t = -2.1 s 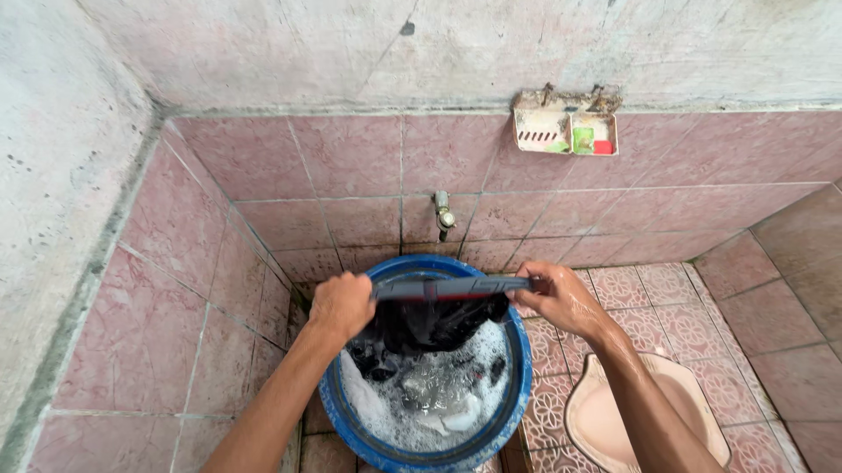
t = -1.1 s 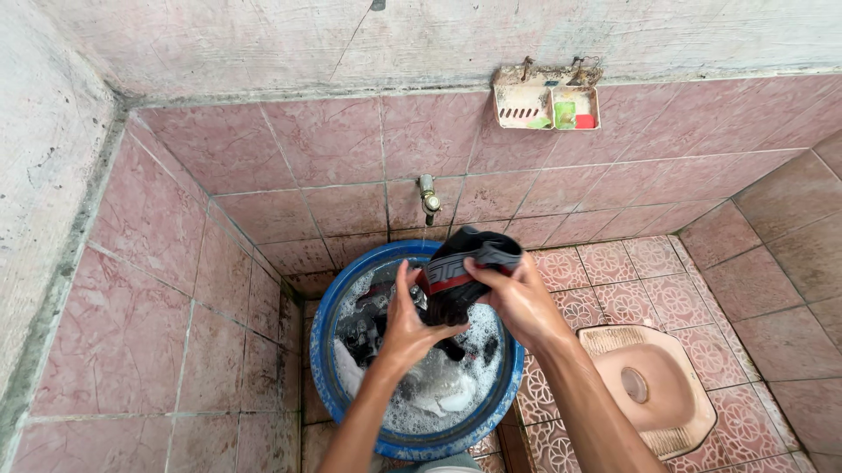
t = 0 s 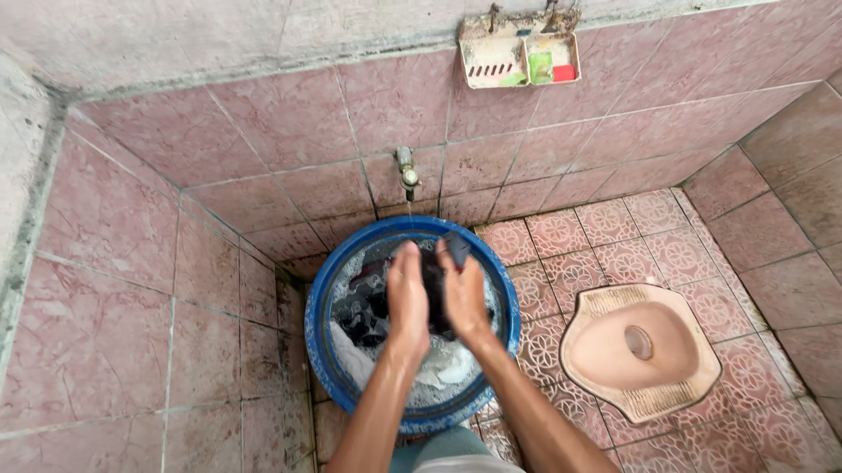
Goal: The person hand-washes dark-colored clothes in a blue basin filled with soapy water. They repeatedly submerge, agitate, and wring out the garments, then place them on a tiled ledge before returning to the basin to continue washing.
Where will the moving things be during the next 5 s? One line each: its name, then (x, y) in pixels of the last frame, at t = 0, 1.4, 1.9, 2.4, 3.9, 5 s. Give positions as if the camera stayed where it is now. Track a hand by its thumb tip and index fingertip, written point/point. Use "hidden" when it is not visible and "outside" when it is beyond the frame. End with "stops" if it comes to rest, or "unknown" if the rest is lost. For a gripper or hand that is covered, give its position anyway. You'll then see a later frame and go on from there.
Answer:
black underwear with grey and red waistband: (435, 282) (439, 286) (435, 333) (422, 316) (422, 276) (433, 266)
left hand: (404, 242)/(418, 238) (436, 262)/(440, 250) (440, 264)/(438, 268) (399, 238)/(406, 274) (421, 255)/(429, 253) (387, 237)/(393, 234)
right hand: (438, 245)/(436, 268) (437, 289)/(424, 263) (444, 320)/(400, 325) (401, 329)/(414, 316) (444, 250)/(443, 273) (492, 225)/(488, 225)

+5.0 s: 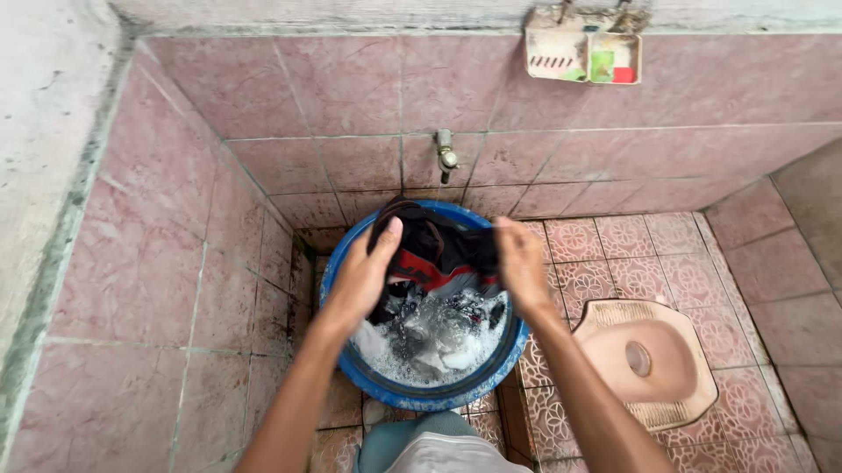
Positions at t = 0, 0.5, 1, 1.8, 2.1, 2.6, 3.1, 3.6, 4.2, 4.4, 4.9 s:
black underwear with grey and red waistband: (437, 254) (410, 302) (437, 283) (442, 301) (450, 304) (437, 305) (435, 258) (465, 282) (513, 259) (441, 275) (428, 294)
left hand: (395, 222)/(399, 220) (442, 270)/(442, 281) (392, 288)/(387, 266) (341, 229)/(372, 234) (394, 243)/(426, 226) (416, 243)/(435, 247) (385, 250)/(382, 246) (442, 331)/(438, 246) (449, 291)/(437, 266) (397, 240)/(412, 251) (414, 294)/(411, 285)
right hand: (499, 217)/(494, 217) (422, 321)/(422, 273) (463, 295)/(462, 278) (530, 264)/(502, 257) (486, 243)/(460, 239) (449, 242)/(451, 271) (512, 209)/(510, 232) (487, 217)/(487, 237) (580, 205)/(570, 206) (487, 274)/(481, 256) (434, 297)/(437, 288)

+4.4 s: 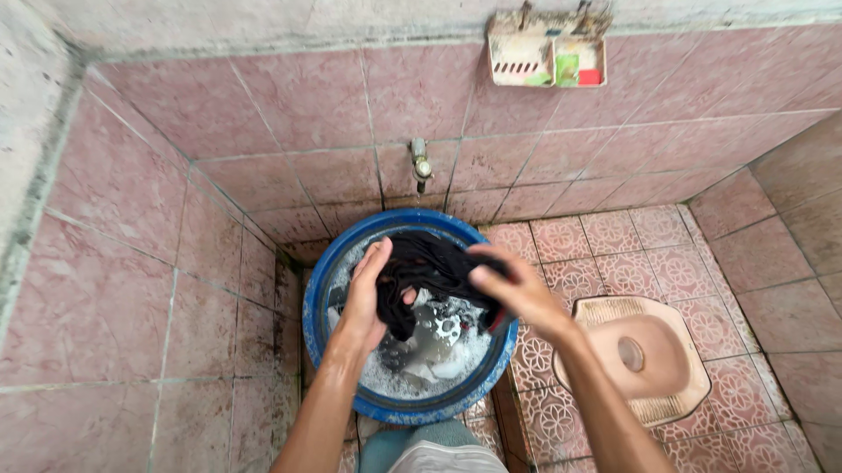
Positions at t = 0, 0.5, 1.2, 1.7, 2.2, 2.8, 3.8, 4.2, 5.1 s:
black underwear with grey and red waistband: (432, 276) (418, 294) (416, 297) (394, 260) (391, 254) (399, 252) (420, 264) (422, 260) (415, 273)
left hand: (385, 239)/(401, 251) (403, 295)/(400, 285) (400, 286)/(397, 280) (383, 239)/(393, 246) (380, 235)/(390, 240) (386, 234)/(393, 239) (386, 276)/(386, 259) (431, 304)/(409, 261) (417, 263)/(417, 266)
right hand: (479, 275)/(473, 255) (424, 297)/(427, 287) (417, 283)/(423, 277) (398, 243)/(407, 254) (400, 229)/(401, 242) (400, 229)/(404, 241) (438, 231)/(440, 226) (410, 242)/(407, 233) (423, 277)/(416, 274)

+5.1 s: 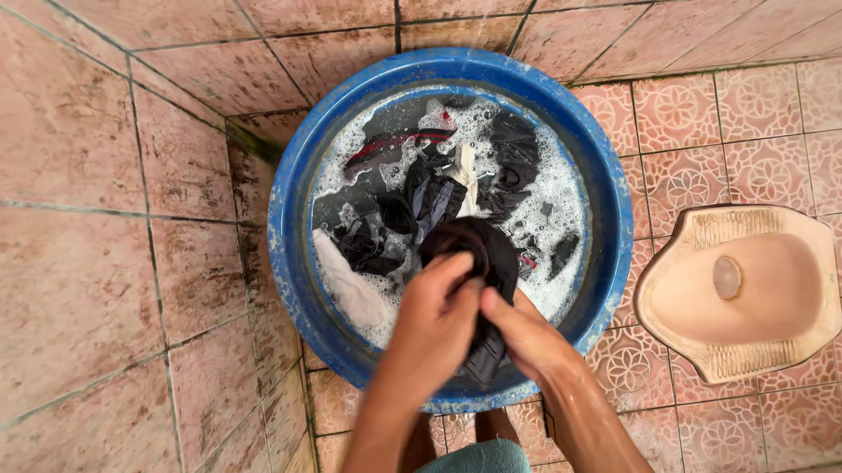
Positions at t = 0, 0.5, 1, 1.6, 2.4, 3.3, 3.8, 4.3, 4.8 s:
black underwear with grey and red waistband: (476, 282) (462, 330) (439, 336) (417, 277) (456, 279) (397, 279) (434, 318) (554, 376) outside
left hand: (489, 277)/(484, 276) (467, 297)/(494, 272) (443, 235)/(434, 265) (390, 234)/(413, 247) (475, 274)/(453, 221) (413, 252)/(398, 247) (437, 245)/(436, 248) (651, 277)/(605, 343) outside
right hand: (495, 297)/(469, 265) (490, 330)/(421, 343) (402, 332)/(402, 309) (406, 281)/(421, 263) (507, 268)/(402, 316) (396, 331)/(407, 323) (420, 380)/(412, 330) (514, 440)/(532, 412) outside

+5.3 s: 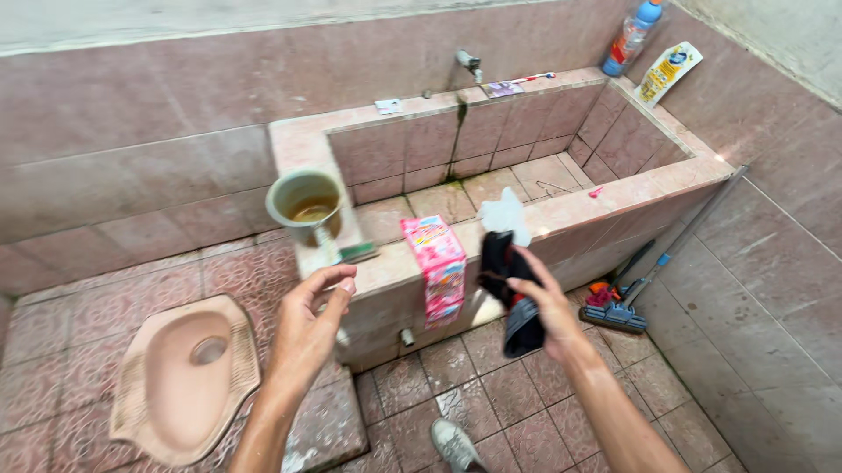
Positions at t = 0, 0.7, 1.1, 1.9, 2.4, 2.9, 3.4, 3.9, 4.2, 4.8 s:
black underwear with grey and red waistband: (510, 289) (547, 224) (555, 214) hidden hidden hidden hidden hidden hidden hidden
left hand: (349, 284)/(354, 271) (402, 207)/(404, 206) (334, 229)/(335, 224) outside outside outside outside outside outside outside
right hand: (511, 283)/(515, 248) (532, 239)/(536, 219) (511, 169)/(506, 165) outside outside outside outside outside outside outside

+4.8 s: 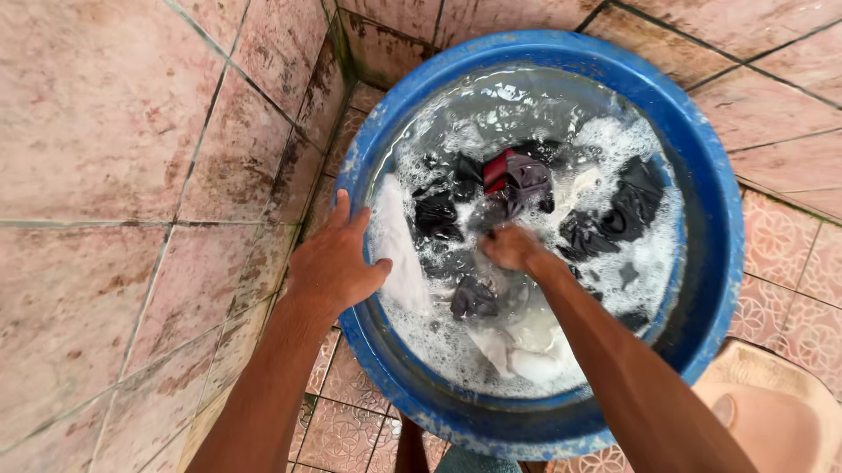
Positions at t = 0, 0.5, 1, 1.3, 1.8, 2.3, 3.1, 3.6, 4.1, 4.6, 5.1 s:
dark grey underwear with red waistband: (510, 191) (515, 259) (511, 245) (544, 247) (602, 284) (602, 293) (624, 295) (618, 341) (625, 377) (586, 393) (593, 379)
left hand: (386, 268)/(360, 211) (417, 267)/(409, 224) (433, 292)/(431, 263) (473, 263)/(487, 283) (489, 241)/(519, 250) (491, 239)/(528, 264) (518, 230)/(529, 245) (459, 249)/(444, 218) (528, 259)/(531, 305) (549, 288)/(533, 291) (472, 231)/(481, 266)
right hand: (478, 240)/(490, 252) (509, 290)/(515, 284) (485, 267)/(487, 264) (530, 270)/(523, 283) (575, 283)/(564, 266) (565, 256)/(535, 271) (553, 260)/(535, 272) (611, 323)/(596, 339) (555, 318)/(522, 309) (522, 395)/(495, 360) (557, 325)/(530, 319)

